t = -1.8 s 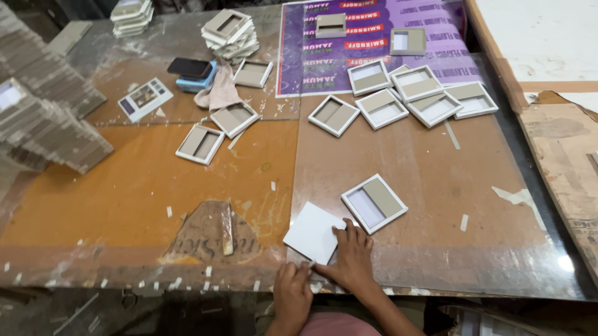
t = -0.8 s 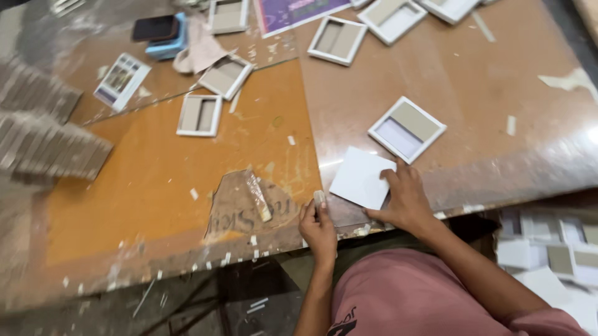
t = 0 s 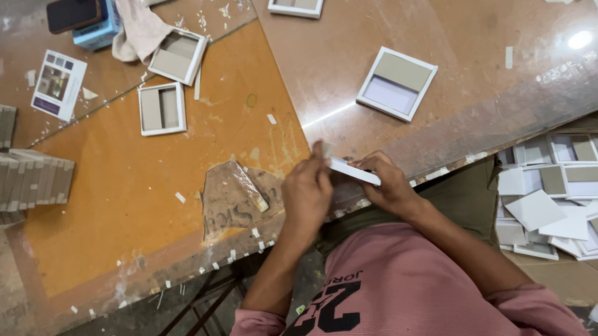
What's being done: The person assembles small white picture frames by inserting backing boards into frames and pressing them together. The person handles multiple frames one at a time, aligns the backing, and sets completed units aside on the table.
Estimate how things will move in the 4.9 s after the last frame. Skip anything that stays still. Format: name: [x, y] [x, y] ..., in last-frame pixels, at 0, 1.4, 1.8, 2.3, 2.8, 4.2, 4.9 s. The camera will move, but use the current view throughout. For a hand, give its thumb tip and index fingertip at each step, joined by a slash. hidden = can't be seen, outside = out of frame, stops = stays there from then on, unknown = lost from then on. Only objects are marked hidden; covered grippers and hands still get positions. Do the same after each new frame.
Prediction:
white square frame with grey insert: [353, 172] [367, 165] [388, 174] [360, 150] [366, 156] [366, 162] [355, 159]
flat beige smoothing stick: [322, 161] [307, 150] [368, 174] [371, 188] [333, 155] [332, 158] [336, 180]
left hand: [324, 167]/[319, 146] [318, 143]/[310, 134] [389, 162]/[364, 148] [397, 165]/[394, 148] [350, 145]/[334, 124] [348, 151]/[352, 134] [341, 169]/[339, 151]
right hand: [360, 178]/[360, 170] [379, 179]/[369, 162] [393, 206]/[371, 165] [387, 176]/[376, 167] [377, 173]/[360, 159] [377, 194]/[375, 131] [373, 191]/[376, 121]

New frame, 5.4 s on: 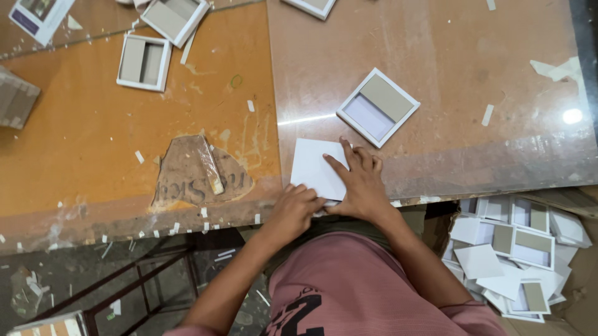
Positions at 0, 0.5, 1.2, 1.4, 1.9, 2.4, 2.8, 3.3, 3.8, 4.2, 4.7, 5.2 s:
white square frame with grey insert: [320, 169] [478, 239] hidden hidden hidden hidden hidden hidden hidden hidden hidden hidden
white square frame with grey insert: [377, 107] [377, 107] [365, 163] [367, 161] [356, 152] [355, 154] [347, 164] [347, 163] [354, 172] stops
flat beige smoothing stick: [304, 203] [278, 202] [307, 146] [317, 158] [313, 188] [318, 209] [297, 180] [325, 223] [299, 171] [316, 204] [315, 207] [310, 202]
left hand: [312, 210]/[325, 200] [284, 203]/[288, 193] [320, 146]/[329, 134] [332, 151]/[339, 141] [332, 185]/[336, 169] [326, 211]/[334, 199] [306, 176]/[312, 163] [338, 221]/[348, 218] [307, 173]/[312, 160] [325, 207]/[334, 193] [326, 210]/[334, 194] [320, 200]/[326, 184]
right hand: [329, 212]/[327, 160] [461, 276]/[527, 234] [349, 187]/[352, 183] [348, 194]/[360, 176] [340, 192]/[348, 157] [344, 206]/[346, 165] [362, 191]/[363, 181] [354, 198]/[361, 176] [345, 212]/[345, 166] [343, 210]/[342, 166] [344, 207]/[344, 161] [345, 194]/[353, 164]

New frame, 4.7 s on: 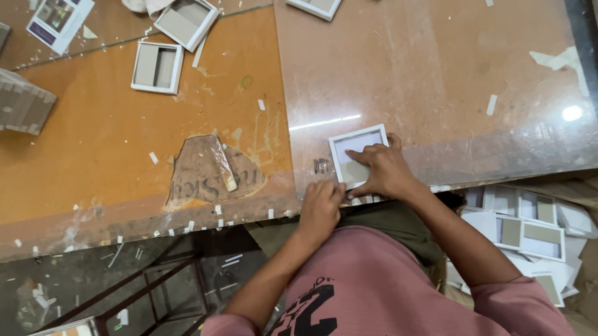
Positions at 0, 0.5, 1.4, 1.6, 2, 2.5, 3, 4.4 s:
white square frame with grey insert: [361, 159] [361, 156] [365, 156] [382, 144] [376, 168] [380, 167] [370, 149] [354, 151]
flat beige smoothing stick: [324, 196] [319, 192] [333, 199] [329, 183] [350, 147] [329, 140] [347, 176] [320, 129]
left hand: [336, 198]/[343, 182] [330, 189]/[335, 172] [338, 200]/[345, 185] [335, 181]/[338, 169] [360, 142]/[371, 121] [357, 137]/[352, 124] [356, 172]/[363, 155] [336, 117]/[340, 103]
right hand: [353, 196]/[351, 150] [353, 183]/[360, 153] [364, 192]/[364, 157] [398, 175]/[378, 152] [391, 162]/[364, 160] [392, 168]/[366, 165] [356, 181]/[359, 167] [363, 188]/[357, 166]

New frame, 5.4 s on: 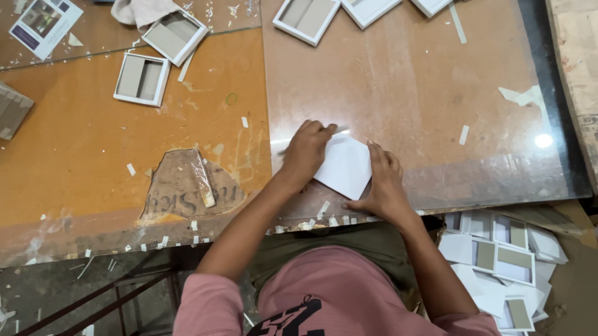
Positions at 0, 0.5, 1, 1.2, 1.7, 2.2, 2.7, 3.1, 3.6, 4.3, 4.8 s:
white square frame with grey insert: [342, 166] [344, 164] [340, 167] [341, 169] [495, 228] hidden hidden hidden hidden hidden hidden
white square frame with all-grey interior: [306, 16] [306, 16] [306, 16] [306, 16] [306, 16] [306, 16] [290, 65] [317, 152] [323, 153] [332, 166] [326, 167]
flat beige smoothing stick: [312, 141] [323, 205] [337, 167] [329, 197] [276, 193] [258, 192] [252, 194] [261, 192] [289, 198] [284, 154] [284, 202]
left hand: [328, 137]/[335, 126] [331, 208]/[342, 195] [361, 174]/[363, 166] [343, 210]/[353, 202] [294, 195]/[299, 182] [285, 187]/[284, 174] [277, 187]/[275, 173] [279, 188]/[275, 175] [310, 189]/[311, 172] [304, 150]/[311, 140] [300, 199]/[306, 188]
right hand: [348, 208]/[375, 145] [346, 200]/[375, 147] [347, 207]/[377, 144] [354, 209]/[372, 152] [460, 236]/[531, 209] [331, 163]/[335, 151] [285, 95]/[290, 86] [322, 193]/[326, 177] [326, 198]/[322, 159] [335, 199]/[341, 190] [351, 188]/[339, 176]

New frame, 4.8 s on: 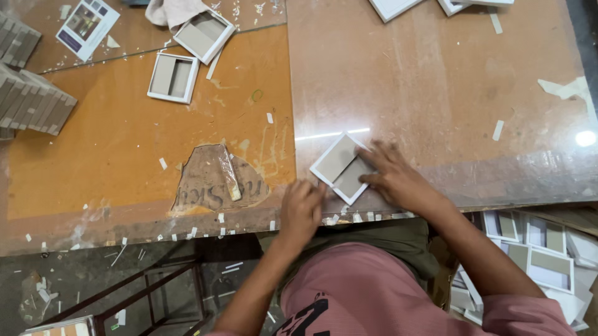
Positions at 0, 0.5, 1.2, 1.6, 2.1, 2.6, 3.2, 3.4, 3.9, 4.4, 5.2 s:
white square frame with all-grey interior: [346, 168] [341, 173] [334, 184] [338, 181] [343, 176] [343, 176] [349, 169] [341, 191] [352, 186] [353, 174] [336, 184]
flat beige smoothing stick: [305, 201] [312, 147] [317, 146] [276, 195] [283, 193] [283, 193] [272, 193] [288, 186] [334, 206] [318, 171] [319, 169]
left hand: [318, 199]/[325, 188] [327, 150]/[336, 141] [336, 156]/[345, 147] [293, 187]/[290, 172] [377, 225]/[380, 218] [391, 262]/[373, 189] [284, 194]/[280, 183] [301, 181]/[300, 157] [347, 205]/[368, 181] [327, 176]/[338, 154] [333, 168]/[337, 151]
right hand: [369, 190]/[357, 177] [346, 206]/[358, 196] [334, 215]/[356, 195] [334, 207]/[347, 175] [374, 205]/[345, 227] [375, 190]/[364, 206] [326, 202]/[344, 163] [343, 188]/[347, 170] [365, 173]/[355, 189] [347, 199]/[350, 168] [334, 207]/[330, 176]

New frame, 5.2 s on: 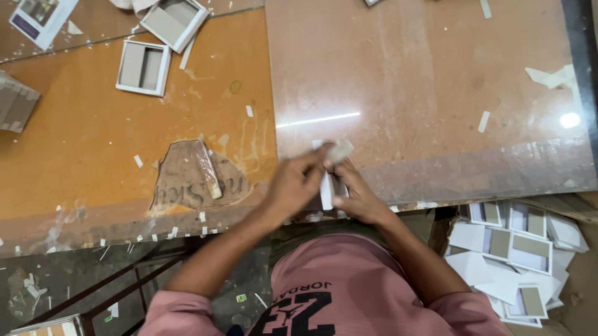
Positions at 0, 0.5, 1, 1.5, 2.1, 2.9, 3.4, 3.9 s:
white square frame with all-grey interior: [330, 177] [346, 166] [347, 171] [343, 158] [333, 158] [335, 172] [332, 171] [329, 171]
flat beige smoothing stick: [313, 168] [327, 188] [302, 132] [313, 185] [330, 188] [316, 157] [303, 162] [314, 204]
left hand: [327, 161]/[330, 142] [334, 187]/[342, 173] [317, 124]/[317, 121] [337, 187]/[328, 159] [338, 192]/[352, 169] [325, 162]/[331, 149] [314, 161]/[318, 148] [318, 211]/[322, 207]
right hand: [328, 200]/[323, 168] [333, 193]/[334, 183] [335, 178]/[336, 178] [338, 181]/[332, 177] [336, 182]/[341, 178] [344, 210]/[360, 144] [342, 207]/[360, 141] [347, 206]/[361, 151]

